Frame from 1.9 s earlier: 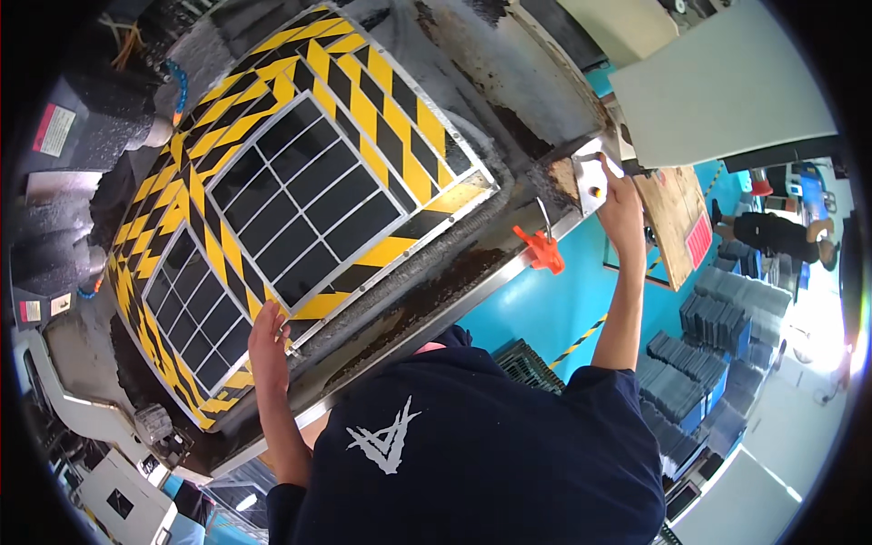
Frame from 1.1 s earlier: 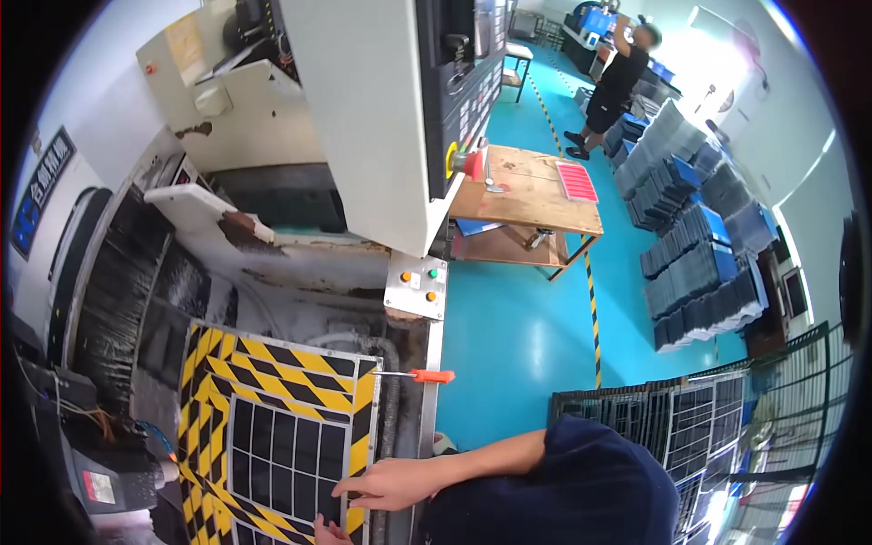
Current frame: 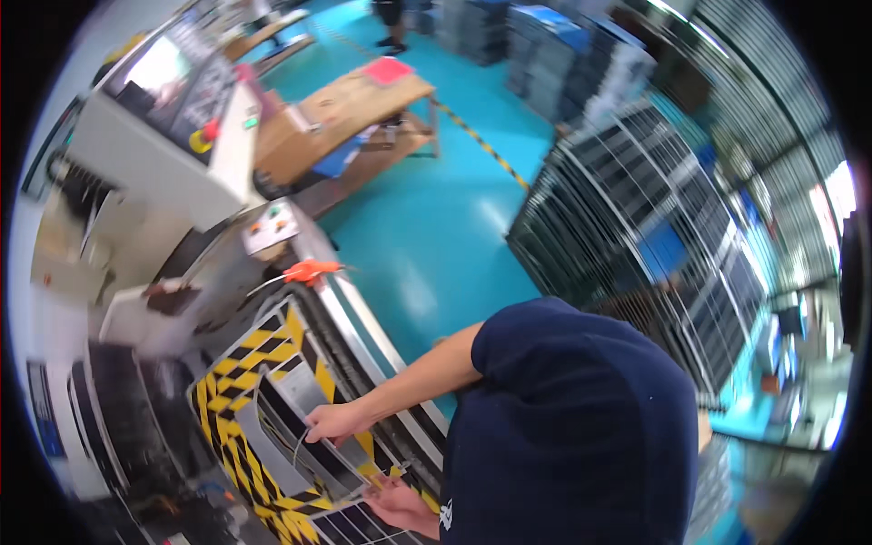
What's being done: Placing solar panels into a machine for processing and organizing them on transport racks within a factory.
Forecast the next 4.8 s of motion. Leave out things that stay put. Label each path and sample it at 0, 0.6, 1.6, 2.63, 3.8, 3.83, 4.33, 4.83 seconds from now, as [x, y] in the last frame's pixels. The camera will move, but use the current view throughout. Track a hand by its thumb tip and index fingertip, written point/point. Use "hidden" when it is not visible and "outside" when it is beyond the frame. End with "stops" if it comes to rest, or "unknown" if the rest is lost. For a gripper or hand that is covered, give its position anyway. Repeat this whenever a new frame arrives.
black solar panel with gray grid: [305, 439] [493, 280] [672, 136] [656, 135] hidden hidden hidden hidden
left hand: [367, 500]/[363, 485] [418, 488]/[412, 462] [520, 317]/[520, 306] [512, 315]/[515, 308] [443, 465]/[442, 447] [444, 483]/[441, 469] outside outside
right hand: [304, 442]/[315, 439] [567, 240]/[543, 241] [660, 143]/[660, 143] [636, 139]/[633, 138] [612, 133]/[600, 129] [599, 134]/[587, 132] [442, 487]/[412, 483] [425, 494]/[404, 485]

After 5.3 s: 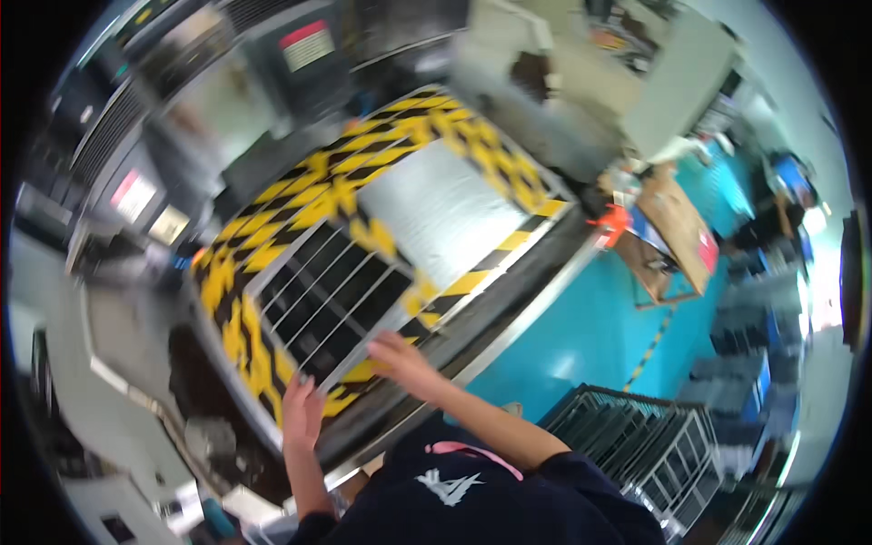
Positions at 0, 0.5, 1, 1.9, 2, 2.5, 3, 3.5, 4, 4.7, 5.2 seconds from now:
black solar panel with gray grid: [331, 300] [388, 298] [708, 444] outside outside outside outside stops
orange air blow gun: [613, 222] [613, 222] [613, 222] [613, 222] [613, 222] [613, 222] [613, 222] [613, 222] [613, 222] [622, 356] [571, 458]
left hand: [309, 381]/[307, 367] [331, 370]/[342, 352] [494, 344]/[503, 333] [592, 400]/[583, 413] [587, 398]/[580, 413] [572, 382]/[566, 399] [594, 377]/[589, 389] [595, 376]/[590, 388] [599, 267]/[568, 224] [622, 361]/[629, 350] [577, 466]/[576, 459]
right hand: [374, 344]/[375, 340] [410, 309]/[409, 316] [688, 476]/[680, 479] outside outside outside outside outside/[630, 544] [644, 527]/[652, 516] [678, 475]/[674, 459] [688, 349]/[668, 369]

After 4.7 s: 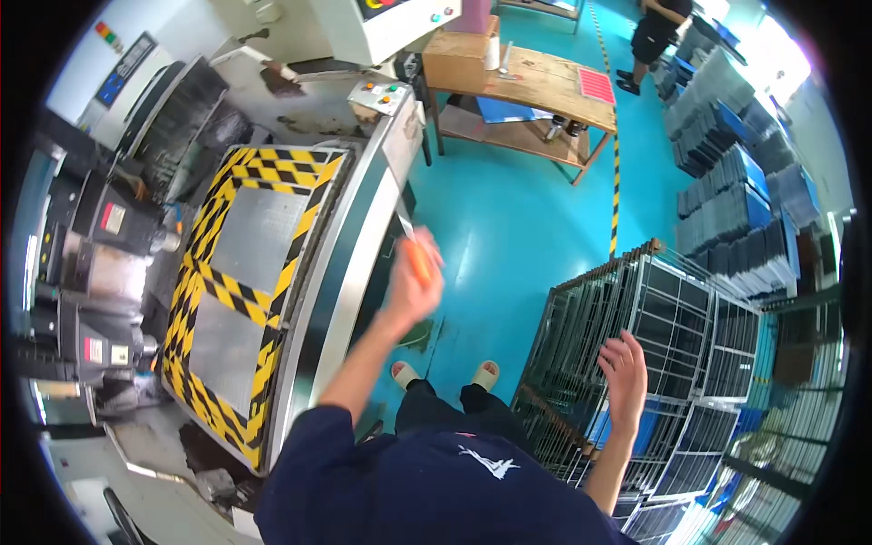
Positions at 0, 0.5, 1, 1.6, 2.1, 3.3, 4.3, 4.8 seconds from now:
orange air blow gun: [416, 259] [432, 392] [394, 361] [416, 270] [410, 293] [495, 162] [418, 244] [314, 287]
left hand: [435, 262]/[430, 247] [446, 398]/[449, 390] [402, 367]/[408, 355] [432, 291]/[409, 237] [220, 249]/[223, 248] [287, 287]/[283, 282] [265, 279]/[273, 278] [266, 336]/[261, 330]
right hand: [637, 351]/[624, 331] [494, 197]/[495, 235] [465, 209]/[462, 220] [405, 281]/[404, 237] [415, 301]/[422, 290] [484, 173]/[490, 183] [425, 257]/[434, 259] [327, 289]/[337, 274]

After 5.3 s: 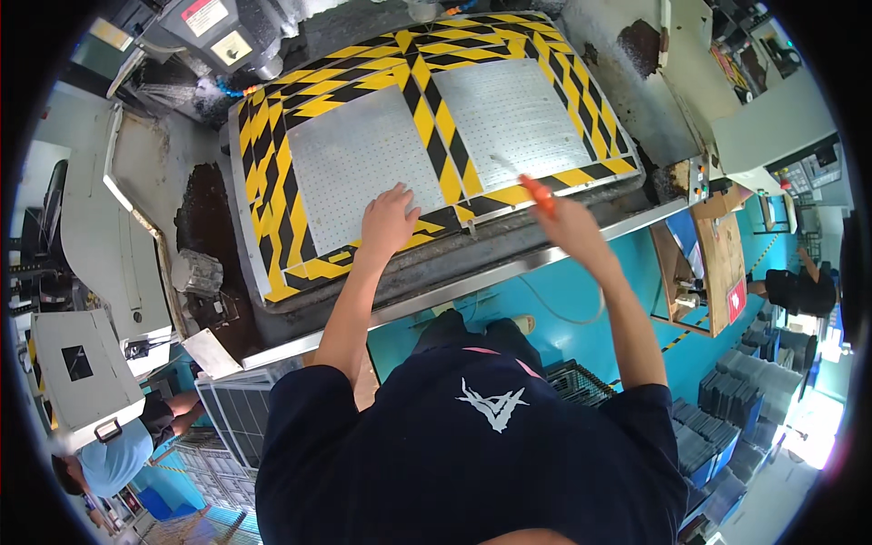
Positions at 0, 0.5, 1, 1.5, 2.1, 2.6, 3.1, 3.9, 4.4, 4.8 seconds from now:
orange air blow gun: [538, 195] [493, 228] [353, 210] [359, 144] [390, 194] [416, 253] [486, 239] [409, 119] [432, 189] [488, 155]
left hand: [416, 210]/[409, 193] [335, 245]/[333, 238] [350, 245]/[335, 234] [351, 243]/[336, 234] [310, 162]/[307, 164] [338, 156]/[327, 148] [346, 158]/[329, 144] [350, 156]/[331, 142] [349, 157]/[331, 142] [343, 166]/[328, 149]
right hand: [534, 211]/[550, 217] [490, 243]/[512, 249] [372, 227]/[384, 221] [365, 161]/[388, 157] [388, 213]/[418, 213] [425, 269]/[450, 261] [489, 256]/[509, 256] [405, 136]/[426, 143] [436, 197]/[460, 196] [490, 169]/[507, 172]

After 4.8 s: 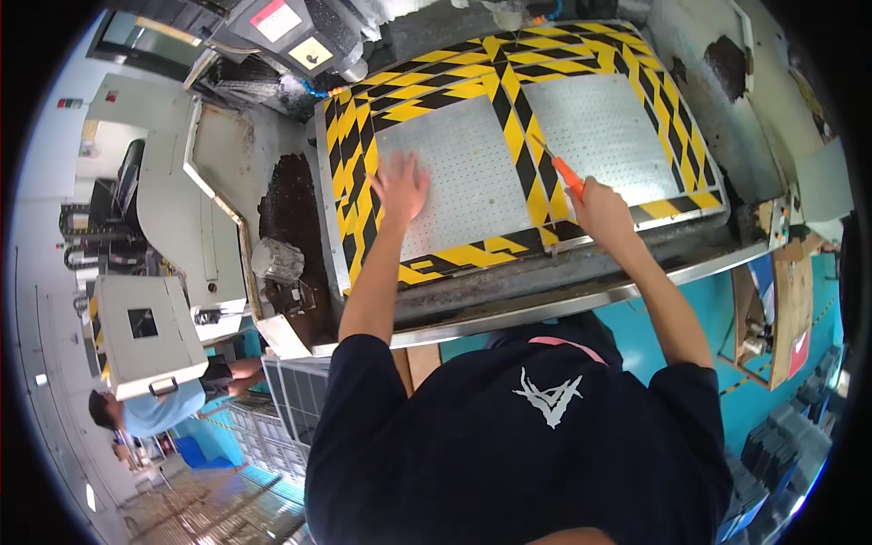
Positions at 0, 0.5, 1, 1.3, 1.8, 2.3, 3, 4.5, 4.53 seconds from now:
orange air blow gun: [568, 177] [514, 253] [609, 259] [586, 184] [617, 126] [675, 202] [640, 259] [686, 241] [675, 243]
left hand: [423, 175]/[408, 156] [394, 216]/[391, 215] [458, 182]/[435, 165] [457, 182]/[434, 166] [455, 181]/[433, 164] [455, 180]/[434, 163] [453, 181]/[433, 165] [566, 206]/[559, 163] [563, 206]/[556, 163]
right hand: [570, 193]/[587, 196] [524, 270]/[543, 262] [608, 274]/[626, 277] [587, 194]/[607, 201] [610, 139]/[627, 152] [679, 207]/[687, 221] [633, 276]/[640, 282] [691, 247]/[698, 264] [681, 251]/[688, 268]

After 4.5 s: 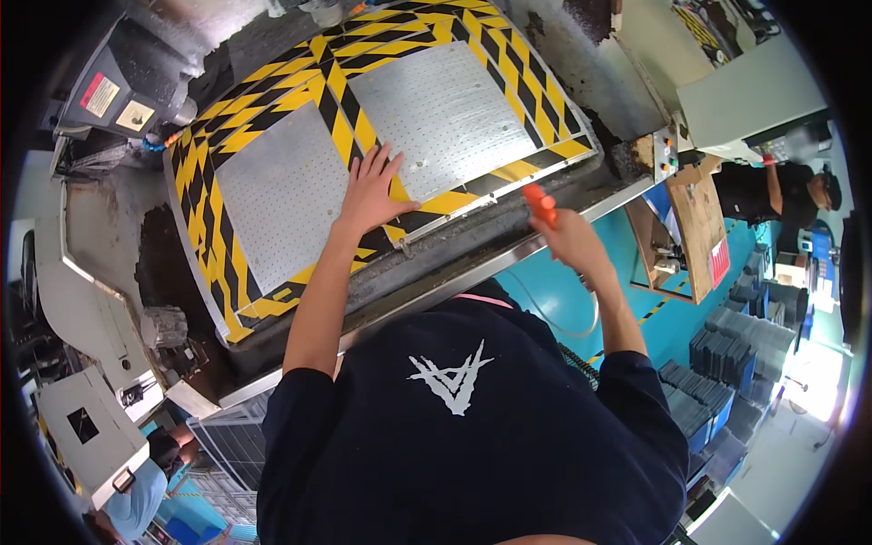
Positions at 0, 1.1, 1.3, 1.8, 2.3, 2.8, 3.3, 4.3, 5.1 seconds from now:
orange air blow gun: [540, 206] [434, 237] [457, 226] [438, 240] [313, 199] [420, 138] [498, 119] [285, 347] [334, 425]
left hand: [411, 197]/[397, 154] [276, 275]/[242, 263] [281, 272]/[248, 257] [278, 282]/[252, 253] [278, 224]/[252, 212] [293, 196]/[260, 196] [285, 206]/[261, 204] [244, 447]/[251, 434] [277, 476]/[276, 490]
right hand: [547, 213]/[561, 227] [431, 254]/[457, 251] [454, 243]/[476, 243] [434, 259]/[454, 254] [324, 225]/[347, 216] [419, 156]/[445, 159] [494, 139]/[513, 146] [298, 369]/[312, 352] [339, 436]/[341, 410]

